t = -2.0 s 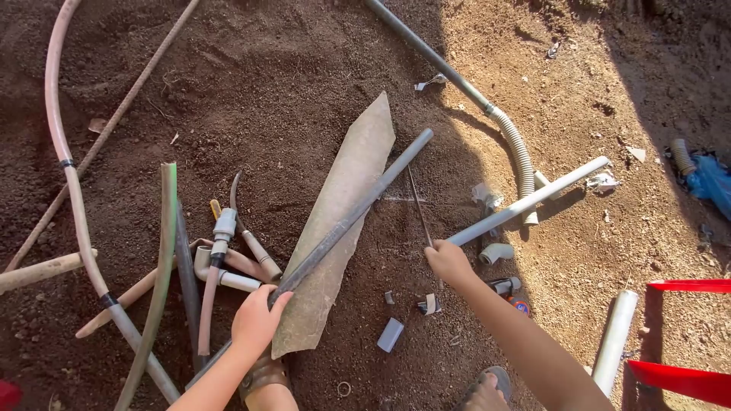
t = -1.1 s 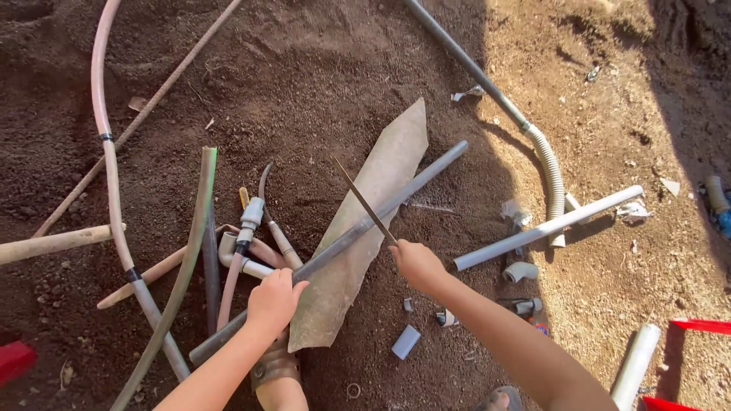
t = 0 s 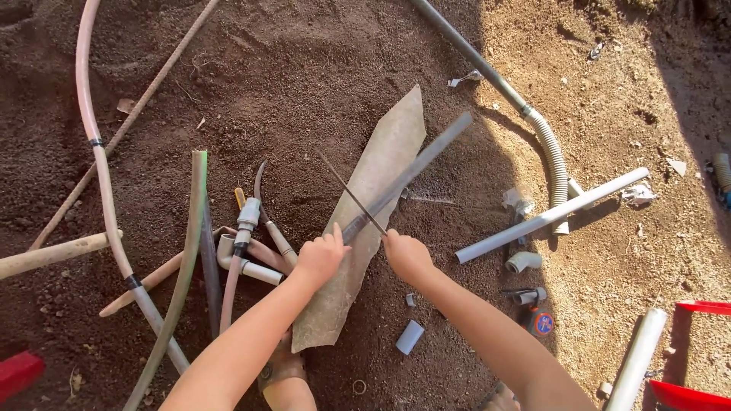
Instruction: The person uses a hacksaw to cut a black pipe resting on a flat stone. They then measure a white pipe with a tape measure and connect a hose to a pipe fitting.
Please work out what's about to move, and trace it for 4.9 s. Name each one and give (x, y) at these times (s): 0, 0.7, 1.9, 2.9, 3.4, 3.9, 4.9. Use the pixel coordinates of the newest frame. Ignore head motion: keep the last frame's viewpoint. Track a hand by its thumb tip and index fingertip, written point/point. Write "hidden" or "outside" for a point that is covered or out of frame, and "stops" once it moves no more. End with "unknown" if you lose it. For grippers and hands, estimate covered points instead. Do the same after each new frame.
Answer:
thin hacksaw blade: (355, 198) (348, 201) (345, 200) (390, 241) (379, 233) (344, 202) (396, 247)
right hand: (386, 239)/(394, 246) (384, 241)/(391, 247) (389, 247)/(389, 242) (429, 289)/(441, 298) (430, 285)/(425, 275) (388, 240)/(390, 233) (437, 293)/(450, 302)

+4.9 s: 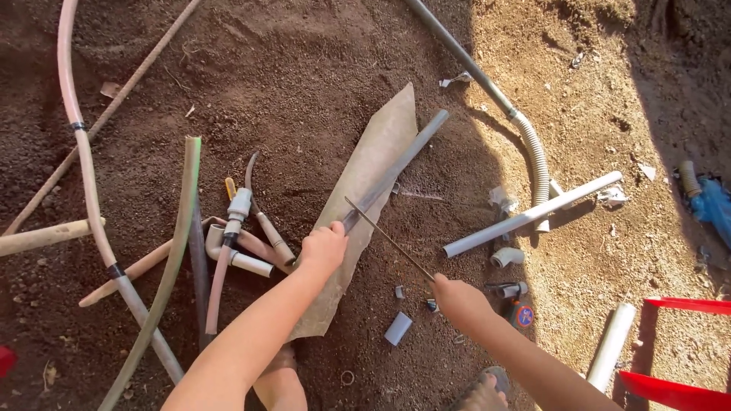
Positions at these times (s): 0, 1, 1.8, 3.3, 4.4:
thin hacksaw blade: (392, 241) (357, 206) (392, 241) stops
right hand: (431, 285)/(443, 294) (392, 251)/(401, 256) (433, 286)/(443, 288) (435, 291)/(434, 280) (425, 284)/(439, 287)

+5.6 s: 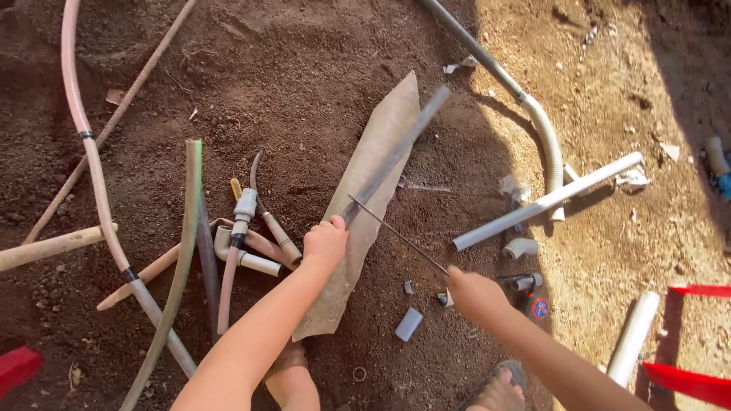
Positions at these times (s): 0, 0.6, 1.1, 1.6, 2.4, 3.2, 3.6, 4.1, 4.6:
dark grey plastic pipe: (347, 216) (346, 214) (343, 218) (346, 216) (323, 215) (344, 225) stops
thin hacksaw blade: (400, 236) (387, 231) (365, 216) (351, 199) (368, 229) (352, 209) (381, 241) (386, 244) (364, 219)
left hand: (346, 228)/(328, 220) (343, 225)/(327, 216) (336, 227)/(324, 219) (340, 224)/(326, 217) (325, 230)/(307, 222) (338, 237)/(324, 224) stops
right hand: (457, 288)/(454, 278) (439, 286)/(436, 270) (411, 269)/(407, 260) (393, 245)/(391, 231) (417, 277)/(421, 273) (389, 255)/(394, 255) (423, 292)/(428, 291) (428, 296)/(436, 299) (406, 267)/(406, 257)

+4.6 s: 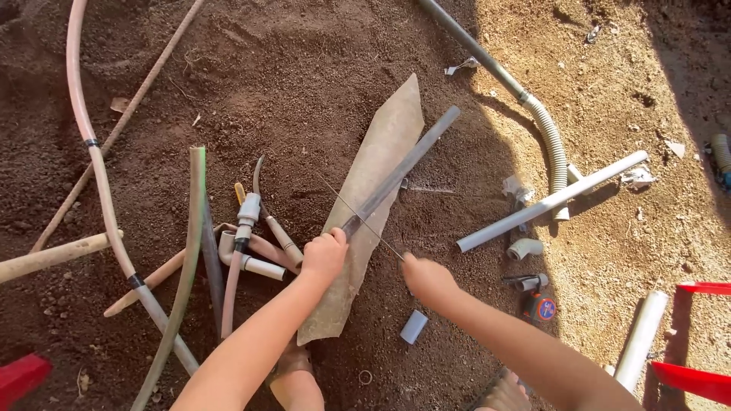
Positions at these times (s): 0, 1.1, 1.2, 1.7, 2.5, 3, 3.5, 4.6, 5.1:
thin hacksaw blade: (368, 225) (363, 219) (356, 213) (364, 218) (351, 208) (368, 222) (391, 245) (384, 239) (356, 216)
right hand: (411, 272)/(410, 262) (399, 255)/(409, 261) (393, 250)/(404, 253) (417, 267)/(411, 255) (391, 249)/(394, 247) (409, 260)/(414, 258) (433, 291)/(445, 293) (423, 283)/(432, 286) (397, 261)/(401, 254)

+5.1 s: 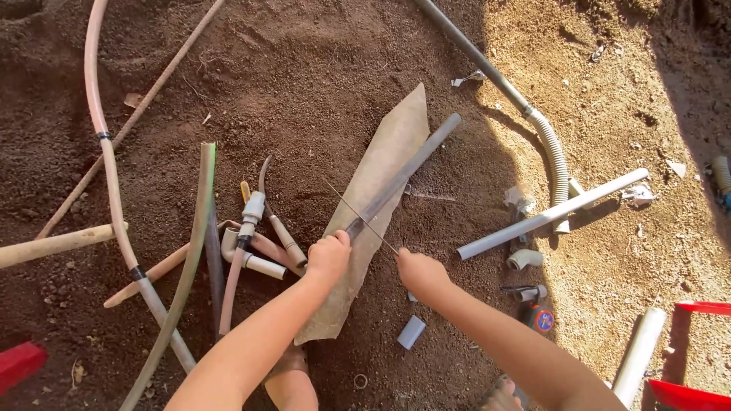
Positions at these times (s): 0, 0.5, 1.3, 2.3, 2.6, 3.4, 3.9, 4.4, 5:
dark grey plastic pipe: (353, 231) (355, 230) (353, 227) (355, 228) (354, 227) (352, 229) (356, 218) stops
thin hacksaw blade: (363, 219) (359, 213) (360, 214) (389, 243) (362, 214) (353, 211) (352, 197) (352, 193) (386, 224)
left hand: (347, 243)/(335, 232) (349, 244)/(336, 232) (347, 238)/(334, 229) (350, 242)/(335, 230) (349, 241)/(333, 229) (347, 245)/(333, 231) (353, 233)/(336, 220) stops
right hand: (403, 265)/(406, 259) (396, 249)/(402, 250) (403, 256)/(404, 247) (443, 301)/(441, 296) (401, 251)/(407, 251) (395, 246)/(400, 242) (398, 233)/(403, 235) (399, 238)/(403, 235) (427, 265)/(431, 264)

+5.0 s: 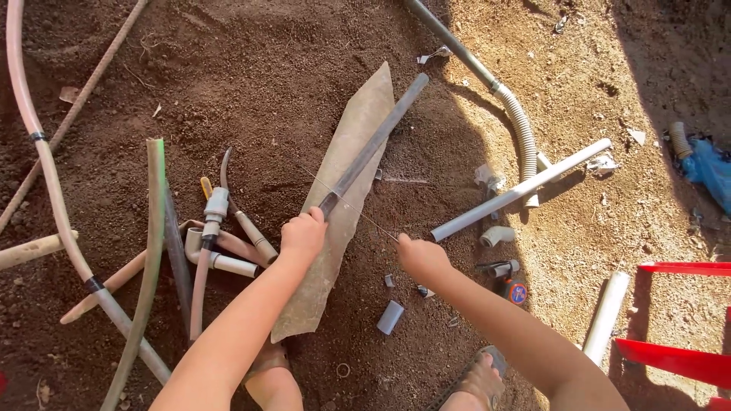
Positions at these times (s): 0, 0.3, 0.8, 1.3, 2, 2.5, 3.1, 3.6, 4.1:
thin hacksaw blade: (360, 213) (362, 210) (341, 196) (335, 193) (340, 198) (364, 221) (365, 226) (344, 205) (324, 189)
left hand: (324, 222)/(307, 210) (324, 222)/(308, 207) (325, 217)/(306, 207) (322, 217)/(304, 209) (322, 219)/(307, 209) (321, 221)/(308, 211) (319, 220)/(308, 213) (319, 220)/(306, 211) (307, 218)/(306, 212)
right hand: (403, 252)/(407, 251) (406, 250)/(412, 252) (385, 239)/(391, 240) (380, 233)/(383, 235) (387, 242)/(391, 243) (406, 271)/(416, 271) (404, 273)/(411, 274) (382, 247)/(391, 249) (369, 235)/(377, 240)

